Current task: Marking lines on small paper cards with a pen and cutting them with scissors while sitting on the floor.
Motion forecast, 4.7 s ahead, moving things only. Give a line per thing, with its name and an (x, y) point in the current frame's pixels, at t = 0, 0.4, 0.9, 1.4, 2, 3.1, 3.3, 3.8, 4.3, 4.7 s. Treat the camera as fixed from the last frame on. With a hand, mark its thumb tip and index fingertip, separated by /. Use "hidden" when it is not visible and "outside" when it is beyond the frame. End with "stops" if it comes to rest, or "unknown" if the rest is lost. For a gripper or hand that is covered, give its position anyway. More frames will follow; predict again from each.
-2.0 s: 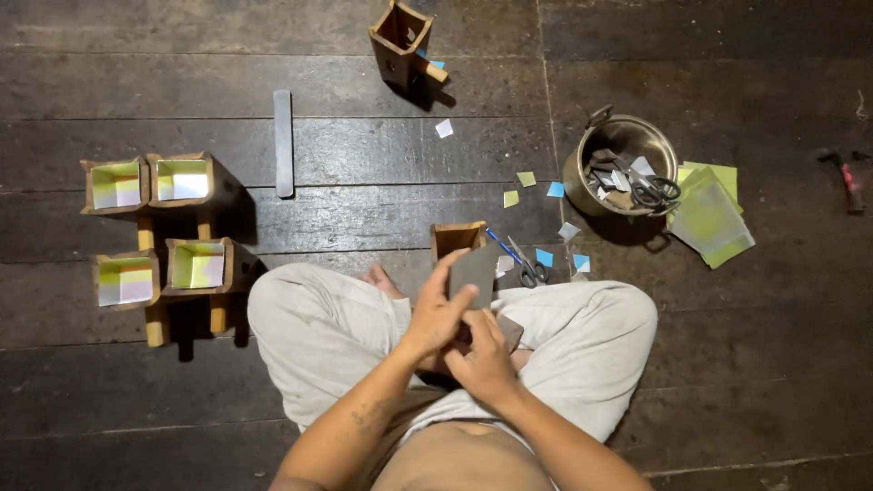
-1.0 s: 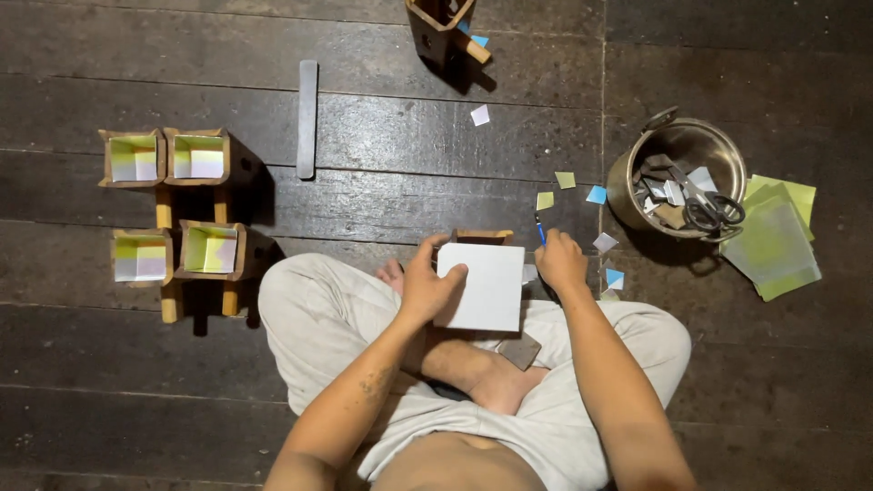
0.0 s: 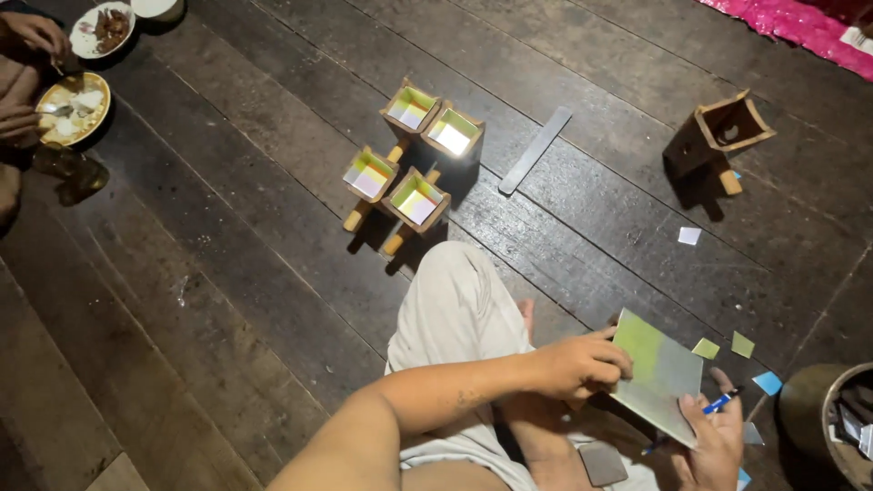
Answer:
square iridescent paper card: (656, 375) (650, 382) (620, 392) (611, 390) (596, 401) stops
blue pen: (704, 413) (698, 418) (678, 419) (684, 403) (676, 410) (673, 404) stops
left hand: (599, 387)/(599, 385) (581, 373)/(617, 374) (607, 355)/(612, 312) (603, 347)/(611, 319) (590, 349)/(599, 335) (589, 354)/(589, 340) (591, 354)/(590, 345) stops
right hand: (688, 404)/(713, 372) (674, 414)/(706, 381) (660, 403)/(681, 380) (657, 387)/(671, 382) (645, 396)/(659, 389) (642, 395)/(655, 387) (644, 397)/(657, 389) stops

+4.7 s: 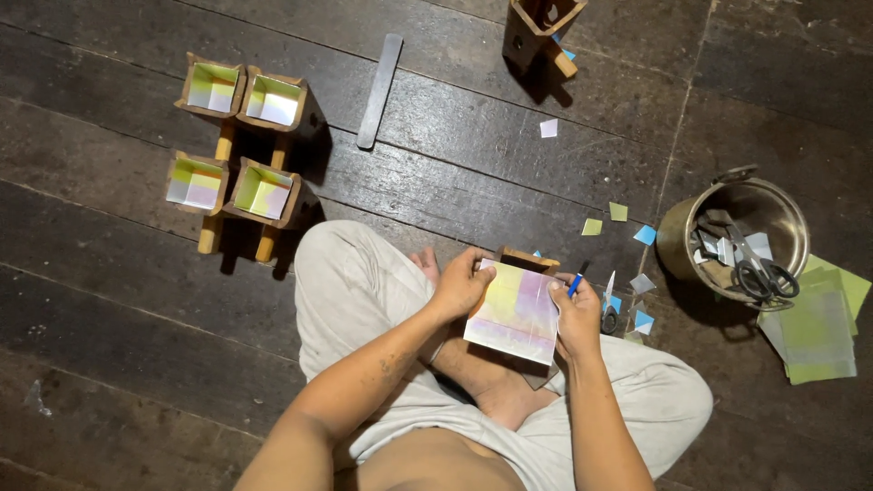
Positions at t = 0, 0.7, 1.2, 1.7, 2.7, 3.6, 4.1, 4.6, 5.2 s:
blue pen: (573, 288) (573, 290) (607, 309) (568, 288) (554, 292) (556, 290) (608, 314) (605, 312) (607, 306)
right hand: (554, 286)/(559, 276) (555, 290)/(560, 280) (623, 272)/(608, 280) (545, 274)/(559, 273) (517, 280)/(523, 279) (519, 280)/(522, 280) (563, 291)/(573, 295) stops

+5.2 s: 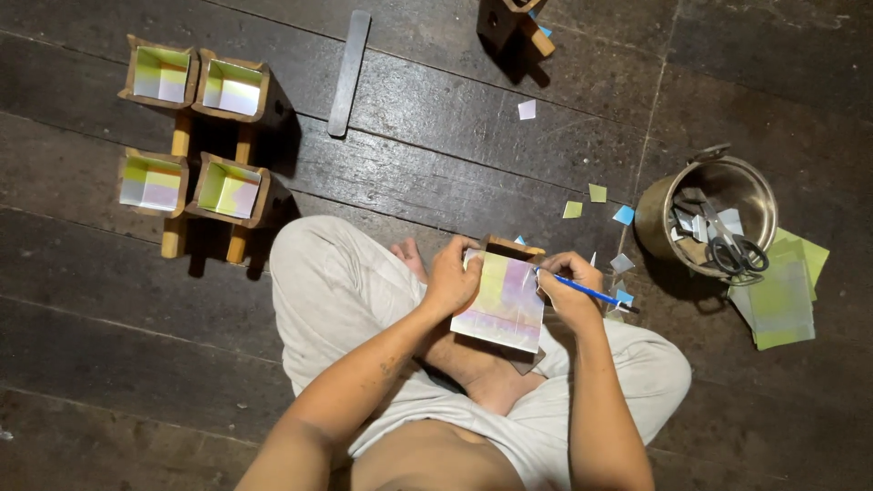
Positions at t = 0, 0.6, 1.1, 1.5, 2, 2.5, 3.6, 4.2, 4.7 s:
square iridescent paper card: (499, 300) (500, 300) (500, 301) (499, 300) (500, 300) (501, 300) (539, 326) (524, 315) (511, 321)
blue pen: (585, 289) (587, 291) (559, 279) (560, 275) (561, 273) (570, 279) (641, 382) (626, 342) (604, 313)
wooden box with peg handle: (511, 251) (511, 251) (511, 251) (511, 251) (511, 251) (511, 251) (490, 296) (487, 272) (504, 268)
left hand: (478, 260)/(477, 250) (479, 259)/(477, 250) (479, 259)/(479, 250) (479, 259)/(479, 249) (480, 258)/(478, 248) (479, 259)/(479, 249) (485, 264)/(499, 251) (468, 276)/(475, 230) (475, 278)/(482, 253)
right hand: (539, 275)/(547, 278) (541, 272)/(551, 272) (519, 267)/(523, 266) (519, 267)/(521, 266) (521, 266)/(522, 267) (530, 259)/(531, 256) (591, 329)/(597, 326) (576, 303)/(576, 301) (552, 293)/(550, 290)

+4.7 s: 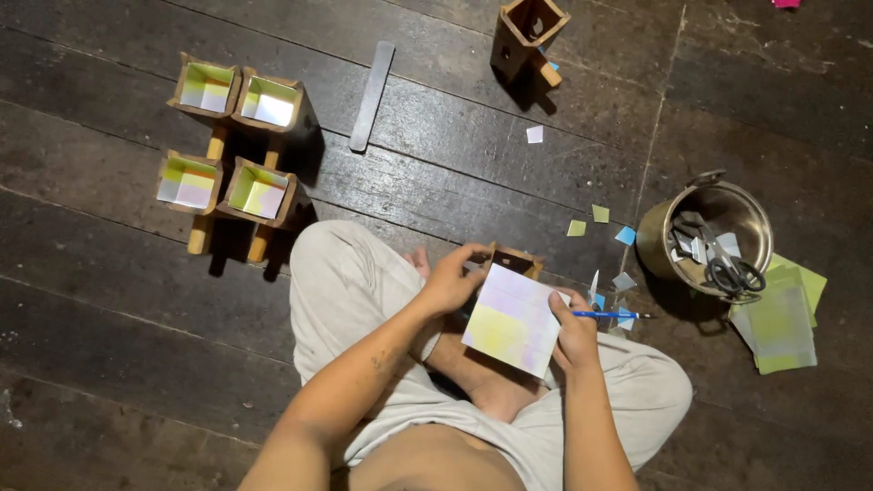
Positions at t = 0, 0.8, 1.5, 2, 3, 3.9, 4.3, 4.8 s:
square iridescent paper card: (516, 319) (504, 310) stops
blue pen: (604, 314) (582, 300) (582, 298) (581, 297) (618, 314) (540, 278) stops
right hand: (555, 294)/(553, 291) (536, 284)/(540, 275) (534, 284)/(540, 277) (534, 282)/(540, 275) (602, 277)/(600, 270) (502, 268)/(506, 264) stops

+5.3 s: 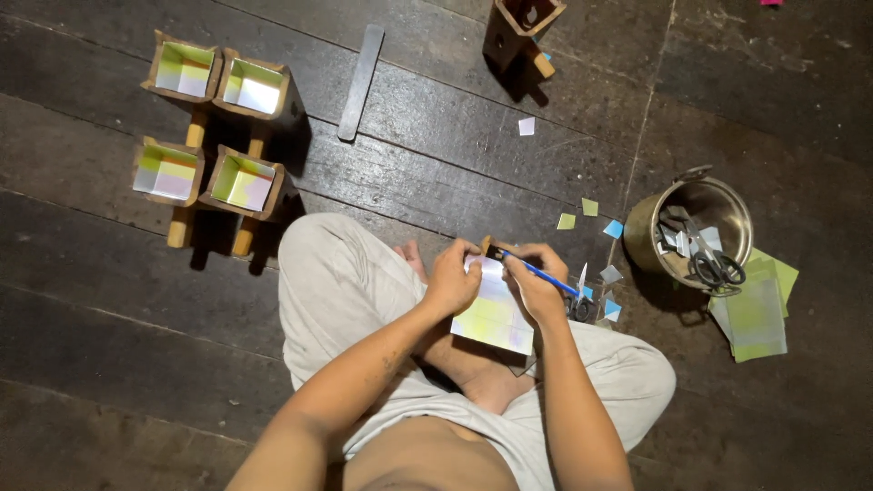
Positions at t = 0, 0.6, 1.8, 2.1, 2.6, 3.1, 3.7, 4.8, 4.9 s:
square iridescent paper card: (492, 306) (498, 305) (500, 303) (498, 303) (518, 293) (532, 328) (524, 317) (503, 319) (504, 319)
blue pen: (546, 277) (578, 296) (582, 292) (583, 291) (590, 374) (631, 388) (622, 350) (587, 317) (588, 317)
wooden box with peg handle: (498, 250) (498, 250) (498, 250) (498, 250) (488, 253) (492, 288) (497, 276) (514, 265) (514, 265)
left hand: (477, 264)/(477, 254) (479, 265)/(479, 256) (480, 262)/(480, 253) (480, 262)/(480, 253) (484, 255)/(486, 244) (487, 262)/(493, 248) (480, 283)/(472, 271) (486, 278)/(488, 266) (486, 279)/(488, 266)
right hand: (506, 261)/(513, 255) (538, 278)/(543, 277) (537, 279)/(543, 279) (539, 276)/(543, 275) (567, 334)/(565, 314) (582, 332)/(581, 328) (579, 307)/(572, 312) (542, 293)/(547, 285) (541, 293)/(547, 284)

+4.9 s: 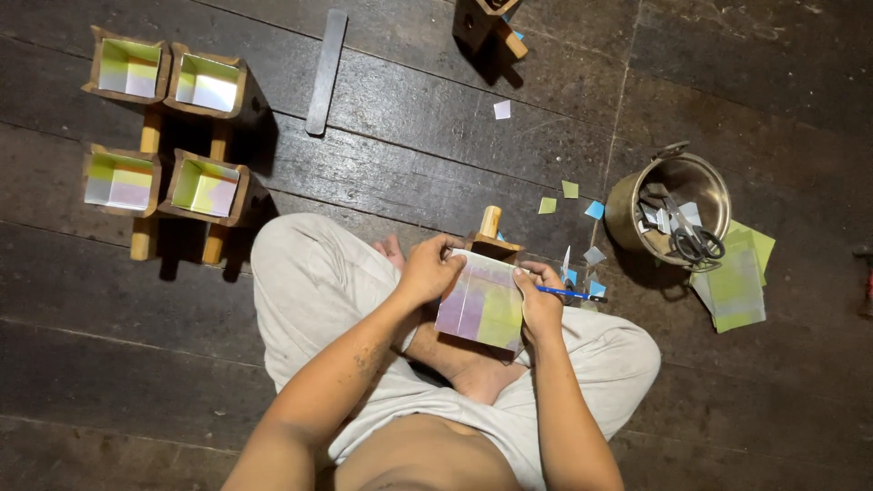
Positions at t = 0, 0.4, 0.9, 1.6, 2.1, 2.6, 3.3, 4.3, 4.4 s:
blue pen: (563, 292) (562, 292) (598, 296) (522, 266) (518, 264) (519, 264) (558, 285) stops
right hand: (516, 271)/(522, 263) (517, 270)/(521, 262) (589, 261)/(583, 256) (483, 258)/(489, 255) (478, 257)/(484, 255) (479, 259)/(484, 259) (522, 271)/(527, 272) stops

